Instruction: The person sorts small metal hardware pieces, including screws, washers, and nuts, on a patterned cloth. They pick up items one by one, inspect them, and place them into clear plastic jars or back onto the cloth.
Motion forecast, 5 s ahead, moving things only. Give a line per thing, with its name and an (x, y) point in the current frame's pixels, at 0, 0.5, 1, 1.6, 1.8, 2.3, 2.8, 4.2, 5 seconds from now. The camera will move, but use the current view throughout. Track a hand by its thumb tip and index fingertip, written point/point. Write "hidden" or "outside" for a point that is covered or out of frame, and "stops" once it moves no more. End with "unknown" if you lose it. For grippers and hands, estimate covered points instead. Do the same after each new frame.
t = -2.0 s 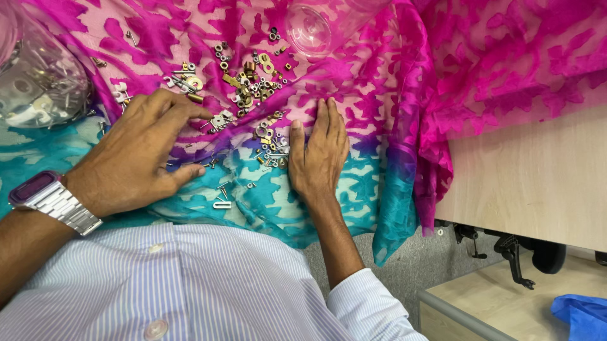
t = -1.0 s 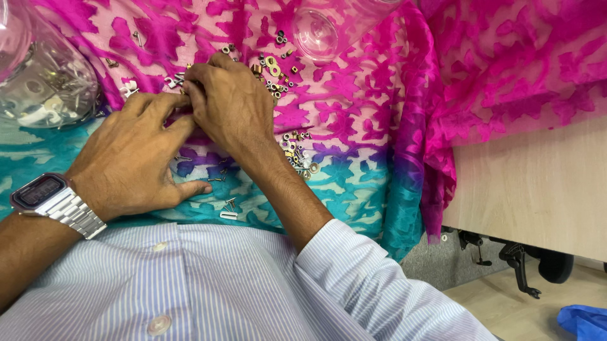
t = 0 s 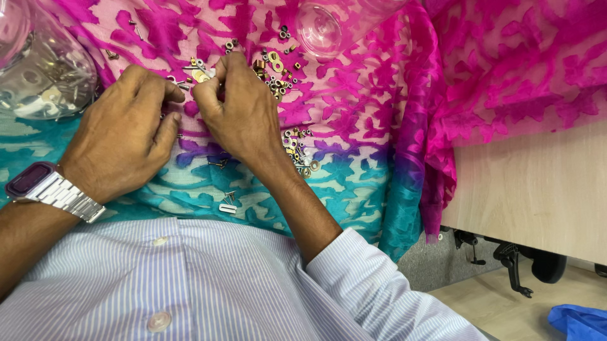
left hand: (172, 119)/(168, 99) (181, 99)/(181, 84) (182, 109)/(175, 93) (174, 105)/(175, 94) (171, 102)/(168, 88) (162, 101)/(158, 78) (163, 114)/(161, 84) (165, 104)/(159, 84) (159, 87)/(154, 74)
right hand: (208, 84)/(221, 79) (202, 80)/(207, 68) (7, 52)/(40, 22) (194, 71)/(196, 64) (189, 79)/(195, 69) (197, 73)/(184, 64) (147, 23)/(160, 21) (164, 69)/(169, 74) (176, 102)/(170, 75)

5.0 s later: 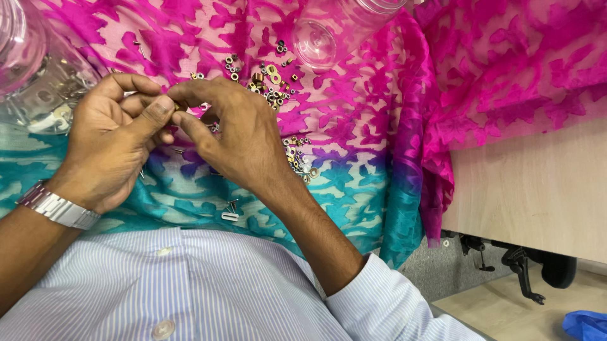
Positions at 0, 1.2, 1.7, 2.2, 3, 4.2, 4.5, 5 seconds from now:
left hand: (163, 101)/(158, 90) (198, 202)/(194, 144) (185, 219)/(190, 142) (188, 221)/(193, 134) (182, 219)/(186, 133) (225, 192)/(233, 164) (222, 191)/(231, 164) (212, 186)/(230, 171)
right hand: (178, 115)/(173, 90) (224, 184)/(225, 162) (214, 191)/(221, 169) (214, 219)/(222, 177) (213, 188)/(220, 170) (238, 184)/(232, 167) (245, 182)/(243, 163) (224, 110)/(220, 98)

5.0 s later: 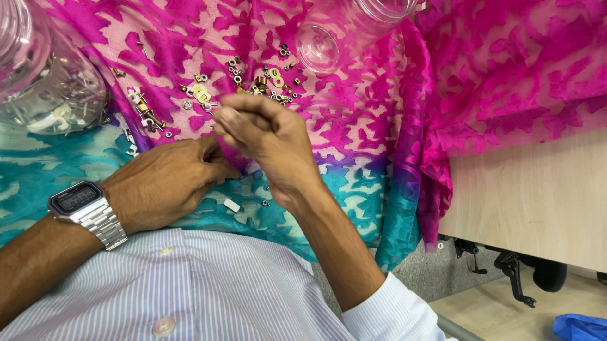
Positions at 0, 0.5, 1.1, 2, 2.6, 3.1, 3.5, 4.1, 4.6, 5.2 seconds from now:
left hand: (214, 189)/(233, 175) (203, 181)/(197, 178) (205, 173)/(214, 164) (185, 134)/(195, 118) (160, 133)/(163, 105) (176, 125)/(163, 94) (195, 169)/(189, 140) (200, 169)/(194, 156) (187, 141)/(184, 126) (192, 144)/(177, 138)
right hand: (229, 114)/(225, 102) outside/(20, 19) (70, 14)/outside (202, 128)/(192, 133) (89, 36)/(112, 17) (178, 101)/(179, 114) (52, 40)/(63, 23) (261, 137)/(267, 131) (292, 149)/(293, 140) (200, 149)/(204, 139)

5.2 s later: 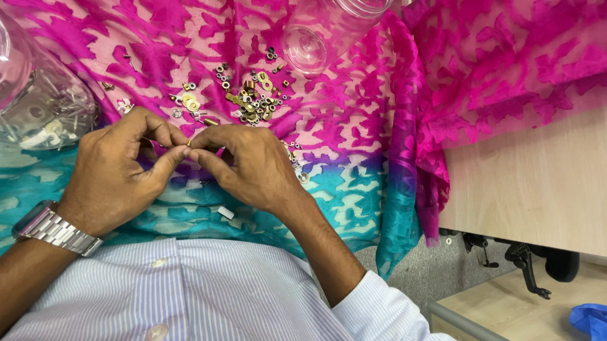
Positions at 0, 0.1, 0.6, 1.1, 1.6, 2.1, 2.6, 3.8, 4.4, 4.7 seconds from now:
long brass standoff: (233, 99) (233, 99) (233, 99) (233, 99) (233, 99) (233, 99) (208, 118) hidden hidden hidden
left hand: (182, 150)/(166, 145) (175, 146)/(157, 143) (173, 154)/(161, 124) (171, 170)/(169, 143) (162, 142)/(171, 127) (152, 144)/(169, 127) (169, 130)/(171, 116) (162, 167)/(168, 143) (174, 155)/(166, 125) (157, 159)/(147, 132)
right hand: (189, 154)/(193, 144) (183, 152)/(190, 144) (156, 113)/(170, 126) (28, 70)/(42, 26) (263, 134)/(269, 117) (236, 114)/(248, 99) (213, 128)/(216, 119) outside (173, 143)/(179, 154) (154, 97)/(158, 92)

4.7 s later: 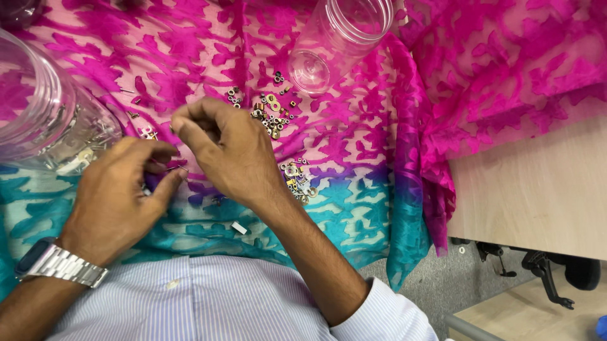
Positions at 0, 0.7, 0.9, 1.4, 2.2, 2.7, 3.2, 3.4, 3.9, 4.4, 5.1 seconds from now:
left hand: (177, 179)/(169, 154) (173, 177)/(167, 162) (181, 173)/(180, 158) (178, 172)/(170, 152) (156, 166)/(156, 161) (169, 169)/(159, 153) (177, 180)/(167, 144) (177, 182)/(174, 164) (171, 191)/(165, 185) (164, 169)/(164, 160) (164, 177)/(157, 169)
right hand: (177, 124)/(180, 118) (157, 129)/(156, 111) (184, 169)/(190, 160) (197, 161)/(195, 158) (50, 89)/(54, 60) (173, 160)/(182, 155) (190, 162)/(203, 167) (196, 146)/(208, 151) (58, 81)/(67, 73) (192, 176)/(188, 161) (184, 164)/(193, 160)

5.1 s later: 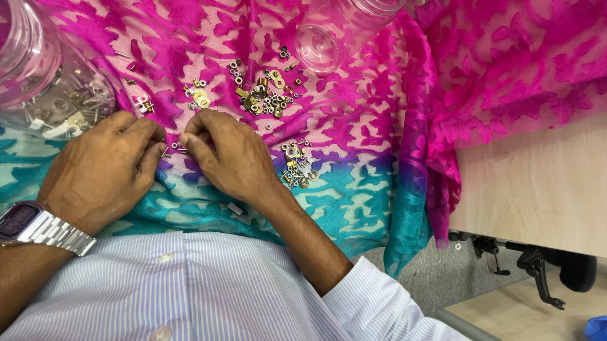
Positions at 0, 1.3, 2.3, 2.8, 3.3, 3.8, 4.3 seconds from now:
white notched plastic piece: hidden hidden (122, 167) (122, 167) (119, 162) (122, 157) (120, 152)
left hand: (160, 151)/(153, 142) (175, 155)/(158, 137) (117, 187)/(97, 150) (141, 196)/(106, 151) (142, 224)/(81, 141) (143, 227)/(99, 147) (145, 223)/(119, 156)
right hand: (181, 138)/(191, 134) (156, 118)/(151, 96) (224, 133)/(215, 114) (222, 136)/(206, 114) (121, 206)/(105, 177) (175, 156)/(162, 142) (188, 136)/(180, 122)

